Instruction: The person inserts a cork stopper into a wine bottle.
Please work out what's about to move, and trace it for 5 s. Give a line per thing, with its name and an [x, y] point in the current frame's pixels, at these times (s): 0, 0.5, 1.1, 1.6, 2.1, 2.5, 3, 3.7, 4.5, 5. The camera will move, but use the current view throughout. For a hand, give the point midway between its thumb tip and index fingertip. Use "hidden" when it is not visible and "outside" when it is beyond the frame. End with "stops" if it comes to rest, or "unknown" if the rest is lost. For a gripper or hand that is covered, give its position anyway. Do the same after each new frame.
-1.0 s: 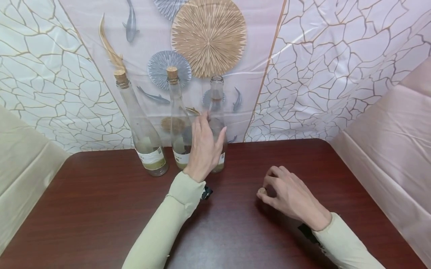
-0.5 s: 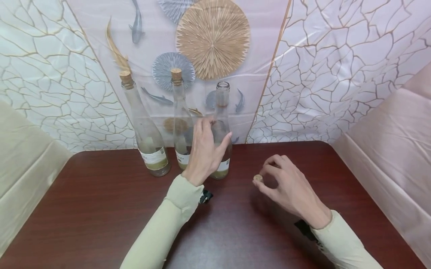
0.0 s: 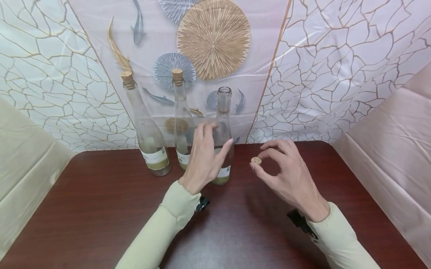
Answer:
clear glass wine bottle: [222, 141] [221, 147] [217, 156] [216, 163] [218, 172] [221, 174] stops
cork stopper: [256, 161] [251, 151] [250, 138] [243, 130] [238, 119] [229, 118] [228, 118] [230, 117] [227, 120] [227, 120]
left hand: [229, 133] [226, 139] [224, 149] [223, 157] [224, 166] [226, 168] stops
right hand: [259, 165] [254, 153] [253, 139] [246, 128] [245, 118] [238, 116] [234, 115] [234, 117] [233, 114] [231, 118]

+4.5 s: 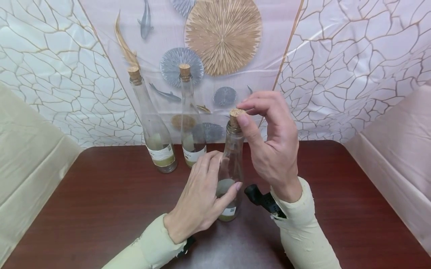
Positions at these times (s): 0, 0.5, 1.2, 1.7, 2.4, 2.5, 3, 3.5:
clear glass wine bottle: [230, 174] [230, 174] [230, 175] [230, 171] [230, 154] [229, 151] [226, 138] [225, 129]
cork stopper: [236, 117] [236, 118] [236, 118] [236, 114] [234, 98] [233, 95] [228, 82] [227, 73]
left hand: [237, 169] [236, 169] [237, 169] [236, 165] [236, 149] [236, 146] [232, 128] [229, 116]
right hand: [243, 111] [241, 115] [243, 111] [253, 124] [258, 153] [259, 155] [261, 161] [260, 169]

